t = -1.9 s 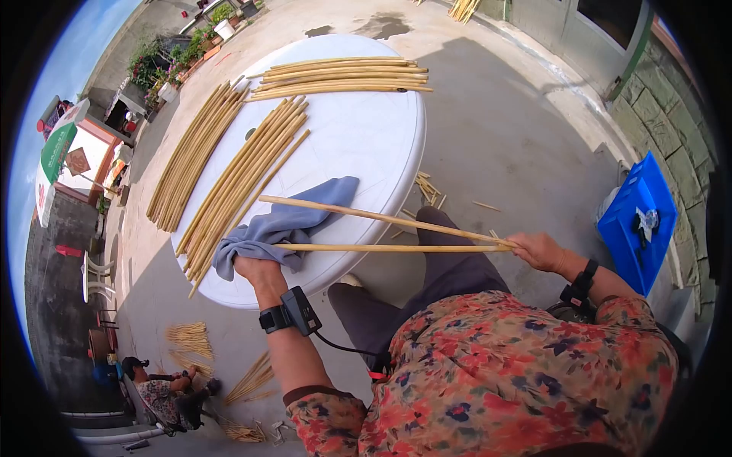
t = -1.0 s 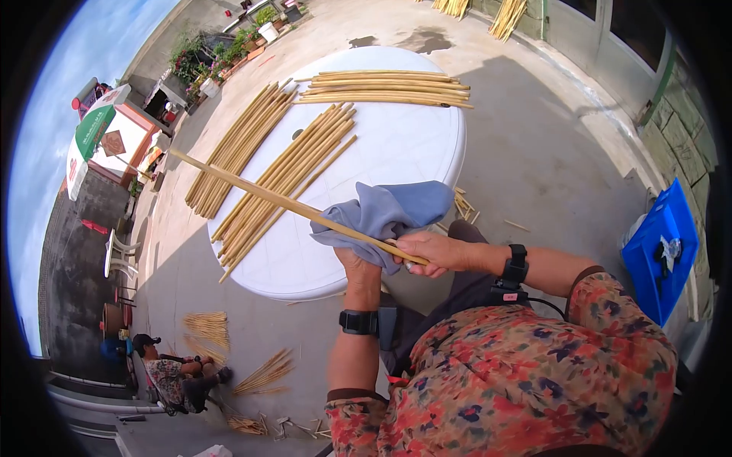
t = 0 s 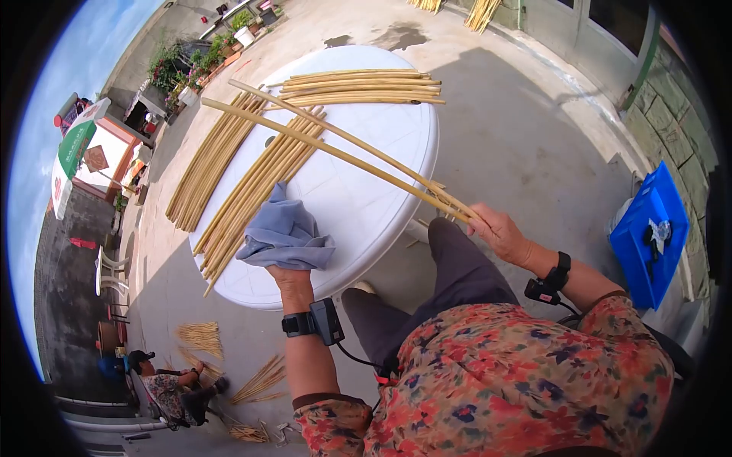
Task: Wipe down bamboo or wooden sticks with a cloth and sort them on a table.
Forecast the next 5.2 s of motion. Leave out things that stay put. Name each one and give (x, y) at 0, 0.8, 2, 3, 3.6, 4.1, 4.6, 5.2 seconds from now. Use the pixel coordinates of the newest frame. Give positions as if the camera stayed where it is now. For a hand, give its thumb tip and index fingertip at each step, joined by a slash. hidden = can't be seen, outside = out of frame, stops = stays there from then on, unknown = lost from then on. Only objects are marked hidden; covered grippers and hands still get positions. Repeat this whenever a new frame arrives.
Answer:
blue cloth: (284, 234) (309, 219) (316, 213) (347, 209) (347, 215) (339, 217) (315, 231) (317, 225)
pair of bamboo sticks: (349, 154) (293, 227) (325, 224) (327, 210) (376, 171) (362, 233) (431, 181) (275, 133)
left hand: (251, 233)/(268, 210) (294, 213)/(305, 201) (277, 210)/(299, 199) (333, 202)/(345, 198) (354, 215)/(344, 207) (355, 246)/(350, 233) (294, 250)/(289, 245) (251, 244)/(275, 208)
right hand: (473, 218)/(467, 216) (402, 253)/(402, 245) (444, 248)/(437, 234) (442, 251)/(440, 255) (466, 181)/(454, 165) (480, 199)/(473, 194) (557, 151)/(551, 141) (365, 192)/(356, 191)

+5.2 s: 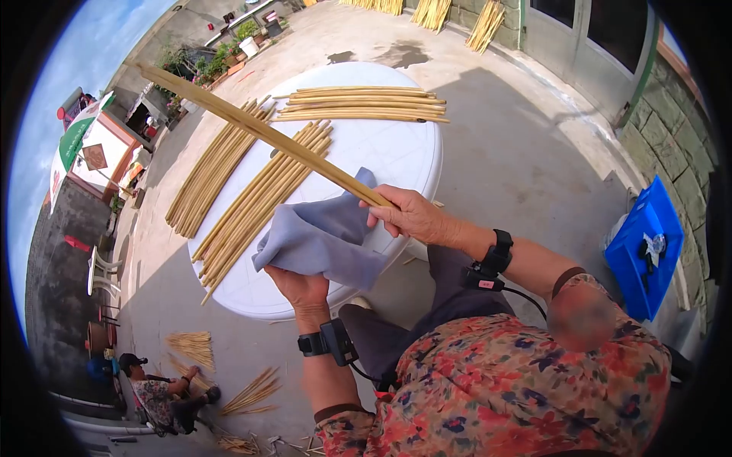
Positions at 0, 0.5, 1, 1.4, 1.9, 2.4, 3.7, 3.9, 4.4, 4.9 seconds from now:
blue cloth: (323, 238) (292, 245) (336, 242) (330, 238) (335, 237) (295, 247) (334, 247) (307, 253) (261, 277) (326, 249)
pair of bamboo sticks: (286, 144) (278, 165) (285, 198) (286, 206) (281, 205) (334, 241) (275, 233) (307, 272) (415, 225) (276, 235)
left hand: (255, 253)/(281, 219) (277, 246)/(299, 229) (307, 231)/(326, 227) (324, 230)/(338, 232) (342, 225)/(341, 222) (265, 240)/(275, 231) (314, 250)/(335, 242) (287, 256)/(302, 248) (238, 266)/(250, 260) (330, 245)/(345, 240)
right hand: (373, 206)/(363, 205) (352, 229)/(343, 236) (351, 230)/(353, 242) (347, 243)/(349, 250) (368, 250)/(363, 237) (447, 267)/(439, 252) (361, 259)/(359, 278) (412, 275)/(411, 288) (533, 259)/(527, 268) (385, 266)/(368, 244)

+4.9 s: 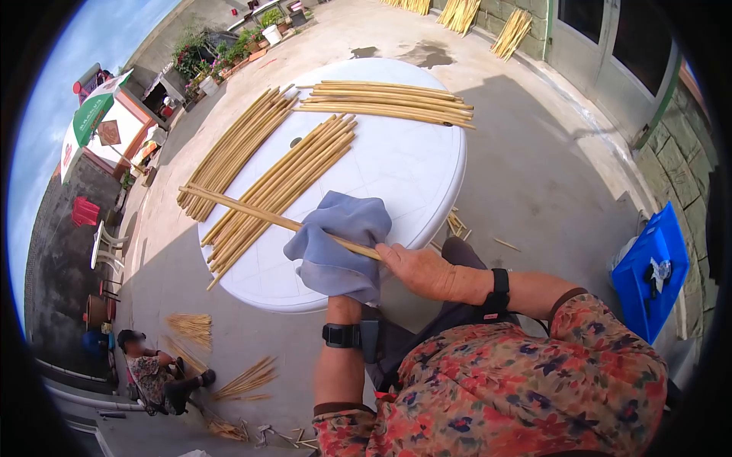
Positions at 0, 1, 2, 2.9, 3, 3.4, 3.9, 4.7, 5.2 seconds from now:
blue cloth: (341, 243) (278, 269) (299, 274) (310, 273) (311, 271) (311, 269) (309, 268) (330, 246) (296, 253)
pair of bamboo sticks: (292, 225) (432, 139) (371, 89) hidden hidden hidden hidden hidden hidden
pair of bamboo sticks: (273, 211) (273, 211) (273, 211) (267, 223) (266, 225) (264, 231) (262, 232) (263, 225) (308, 257)
left hand: (345, 240)/(361, 235) (264, 260)/(274, 252) (298, 277)/(307, 270) (305, 277)/(313, 271) (307, 276)/(315, 270) (309, 272)/(317, 266) (307, 268)/(315, 262) (326, 242)/(335, 234) (313, 230)/(313, 240)
right hand: (399, 265)/(384, 242) (534, 214)/(530, 195) (441, 108)/(431, 95) (333, 165)/(329, 165) (331, 165)/(329, 165) (338, 168)/(336, 168) (349, 178)/(348, 177) (354, 255)/(356, 254) (420, 271)/(415, 264)

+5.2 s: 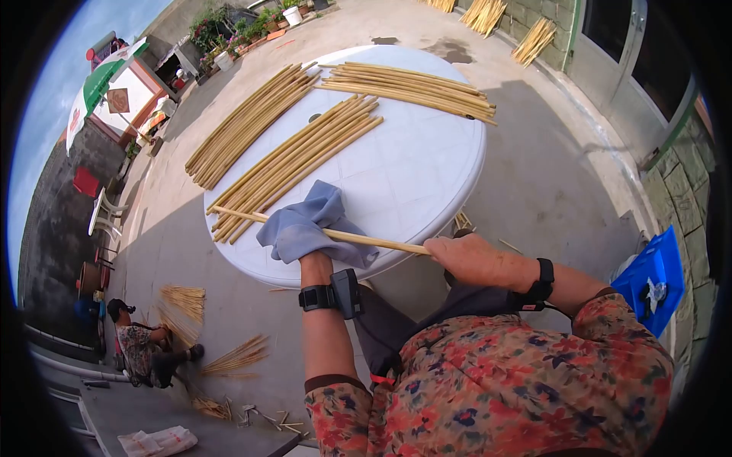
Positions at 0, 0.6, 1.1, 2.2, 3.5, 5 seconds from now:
blue cloth: (309, 228) (290, 238) (343, 236) (358, 231) stops
pair of bamboo sticks: (323, 232) (466, 219) (351, 188) (316, 198) (458, 180) (403, 241)
left hand: (329, 206)/(327, 217) (288, 217)/(292, 224) (344, 233)/(348, 237) (367, 222)/(375, 220) (347, 229)/(348, 225) (361, 236)/(356, 223)
right hand: (433, 257)/(429, 249) (558, 280)/(554, 274) (440, 239)/(430, 239) (396, 247)/(394, 239) (533, 265)/(528, 258) (513, 294)/(508, 286)

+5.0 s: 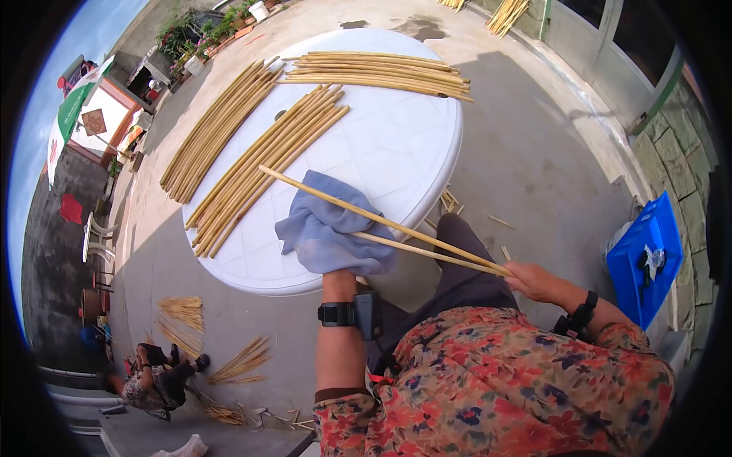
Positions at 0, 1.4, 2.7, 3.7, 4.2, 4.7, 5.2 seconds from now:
blue cloth: (332, 226) (345, 222) (306, 231) (312, 233) (336, 231) (320, 225) (290, 228)
pair of bamboo sticks: (387, 231) (317, 216) (419, 248) (404, 206) (306, 207) (369, 232) (452, 200)
left hand: (341, 232)/(334, 219) (364, 224)/(353, 207) (313, 232)/(310, 223) (309, 228)/(311, 222) (346, 213)/(350, 210) (331, 209)/(338, 207) (283, 213)/(287, 206)
right hand: (508, 280)/(502, 271) (425, 253)/(413, 231) (523, 280)/(519, 270) (522, 257)/(522, 252) (399, 246)/(395, 231) (480, 267)/(475, 256) (545, 264)/(542, 271)

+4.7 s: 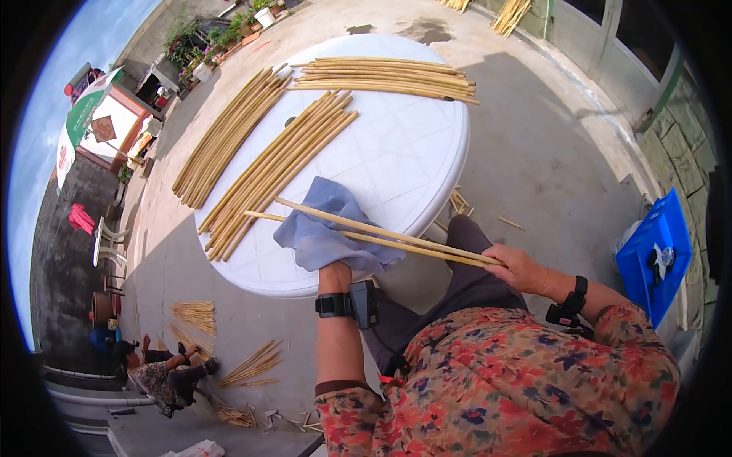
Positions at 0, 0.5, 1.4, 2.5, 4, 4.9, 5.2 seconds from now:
blue cloth: (332, 228) (302, 231) (363, 214) (313, 250) (345, 235) stops
pair of bamboo sticks: (380, 234) (462, 202) (386, 121) (453, 204) (281, 179) (364, 228) (418, 237)
left hand: (342, 212)/(350, 211) (295, 217)/(299, 210) (378, 203)/(378, 191) (303, 251)/(295, 238) (333, 231)/(338, 221) (335, 201)/(356, 198) (331, 204)/(341, 197)
right hand: (489, 268)/(484, 257) (554, 264)/(551, 271) (470, 224)/(463, 213) (550, 198)/(549, 186) (379, 223)/(382, 215) (469, 263)/(464, 248) (518, 275)/(515, 265)

